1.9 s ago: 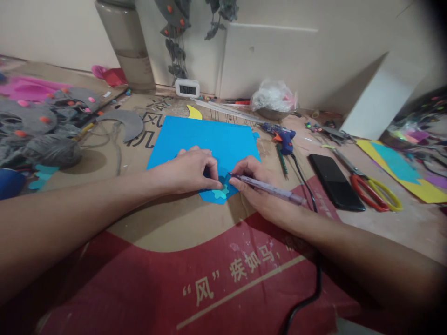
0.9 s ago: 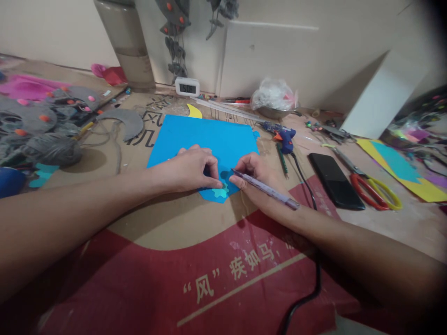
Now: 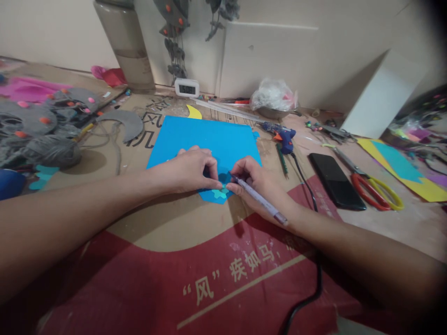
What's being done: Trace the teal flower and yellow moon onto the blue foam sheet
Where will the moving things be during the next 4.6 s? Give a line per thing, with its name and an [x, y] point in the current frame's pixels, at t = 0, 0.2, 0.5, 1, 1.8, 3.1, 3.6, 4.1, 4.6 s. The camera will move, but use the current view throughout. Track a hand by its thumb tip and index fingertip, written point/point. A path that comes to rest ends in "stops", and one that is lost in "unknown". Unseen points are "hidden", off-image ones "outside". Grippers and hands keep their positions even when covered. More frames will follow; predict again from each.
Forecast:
translucent purple pen: [260, 199] [261, 194] [273, 181] [261, 201] [266, 194] [258, 202] [261, 200] [259, 191] [260, 192]
right hand: [227, 185]/[235, 177] [229, 180]/[236, 177] [234, 174]/[235, 175] [226, 185]/[233, 175] [224, 191]/[228, 191] [221, 196]/[226, 200] [222, 196]/[228, 200] [219, 189]/[228, 197] [218, 192]/[229, 199]

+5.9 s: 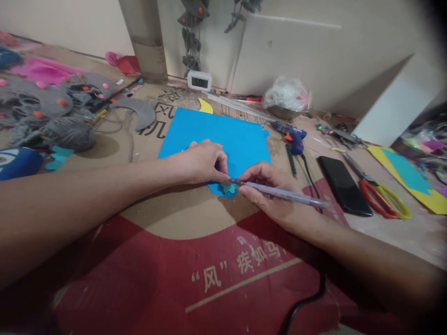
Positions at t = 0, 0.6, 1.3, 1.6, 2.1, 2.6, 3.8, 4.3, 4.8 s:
translucent purple pen: [279, 193] [278, 194] [279, 203] [278, 200] [278, 197] [278, 195] [281, 191] [284, 187] [294, 168]
small teal flower cutout: [228, 187] [230, 187] [229, 188] [230, 187] [230, 187] [230, 187] [230, 188] [230, 187] [218, 182]
left hand: [230, 182]/[220, 179] [230, 181]/[220, 179] [229, 181]/[220, 178] [229, 182]/[220, 179] [229, 181]/[220, 179] [228, 181]/[220, 179] [231, 183]/[221, 178] [231, 183]/[220, 178] [218, 177]/[218, 175]
right hand: [238, 189]/[241, 184] [235, 193]/[240, 198] [239, 193]/[240, 188] [236, 197]/[239, 198] [234, 197]/[238, 199] [234, 196]/[240, 198] [236, 193]/[245, 197] [239, 191]/[248, 196] [258, 166]/[265, 172]

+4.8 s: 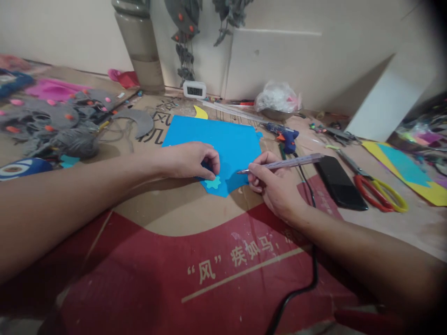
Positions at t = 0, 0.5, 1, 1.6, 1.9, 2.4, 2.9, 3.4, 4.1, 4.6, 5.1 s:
translucent purple pen: [281, 165] [278, 179] [270, 177] [298, 147] [270, 140] [275, 139] [275, 137] [280, 138] [280, 138] [280, 137] [307, 132]
small teal flower cutout: [213, 182] [204, 176] [216, 182] [228, 175] [228, 171] [227, 172] [226, 170] [236, 167] stops
left hand: [213, 178]/[213, 176] [206, 171]/[206, 172] [215, 180]/[214, 180] [224, 186]/[227, 183] [223, 183]/[227, 180] [217, 177]/[225, 179] [214, 172]/[225, 173] [223, 185]/[233, 172] [228, 174]/[236, 170] stops
right hand: [248, 165]/[256, 170] [247, 166]/[242, 165] [243, 170]/[241, 174] [264, 139]/[258, 144] [245, 132]/[242, 139] [251, 131]/[244, 139] [253, 129]/[246, 138] [257, 127]/[251, 135] [256, 127]/[252, 135] [256, 127]/[252, 135] [290, 111]/[279, 121]

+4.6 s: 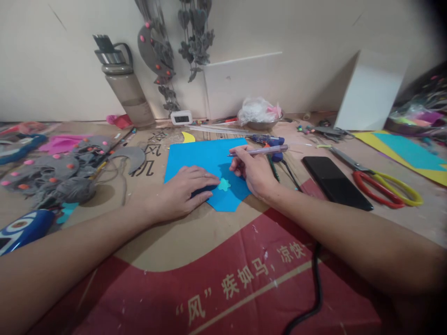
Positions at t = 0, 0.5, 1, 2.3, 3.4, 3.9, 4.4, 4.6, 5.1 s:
translucent purple pen: [259, 152] [281, 144] [281, 143] [254, 149] [253, 156] stops
small teal flower cutout: [224, 185] [224, 185] [224, 185] [215, 193] [216, 193] stops
left hand: [214, 197]/[223, 188] [215, 199]/[223, 191] [214, 198]/[221, 188] [203, 203]/[216, 200] [202, 196]/[216, 192] [206, 203]/[218, 201] stops
right hand: [235, 146]/[233, 153] [260, 128]/[254, 137] [265, 126]/[258, 136] [230, 149]/[230, 160] stops

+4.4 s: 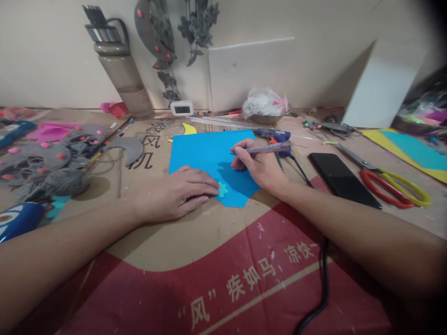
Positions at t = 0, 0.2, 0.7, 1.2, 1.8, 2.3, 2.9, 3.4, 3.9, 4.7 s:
translucent purple pen: [261, 150] [261, 149] [265, 149] [254, 150] [247, 160] [245, 161] stops
right hand: [235, 146]/[234, 154] [235, 146]/[234, 153] [236, 145]/[235, 151] [230, 157]/[234, 175] [223, 170]/[236, 184] [222, 171]/[238, 184] [222, 172]/[235, 185] [222, 173]/[237, 185] [222, 173]/[238, 186] [221, 178]/[233, 191]

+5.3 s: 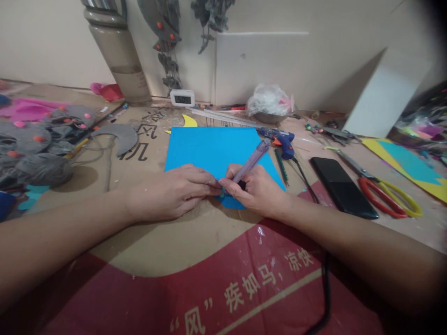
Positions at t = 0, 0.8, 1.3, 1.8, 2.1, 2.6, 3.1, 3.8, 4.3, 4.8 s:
translucent purple pen: [247, 167] [246, 169] [246, 169] [260, 155] [253, 159] stops
right hand: [220, 182]/[227, 192] [218, 185]/[227, 194] [217, 187]/[226, 195] [229, 164]/[235, 177] [225, 170]/[236, 182] [224, 172]/[235, 185] [224, 170]/[235, 184] [223, 169]/[235, 181] [223, 168]/[233, 182] [220, 170]/[232, 182]

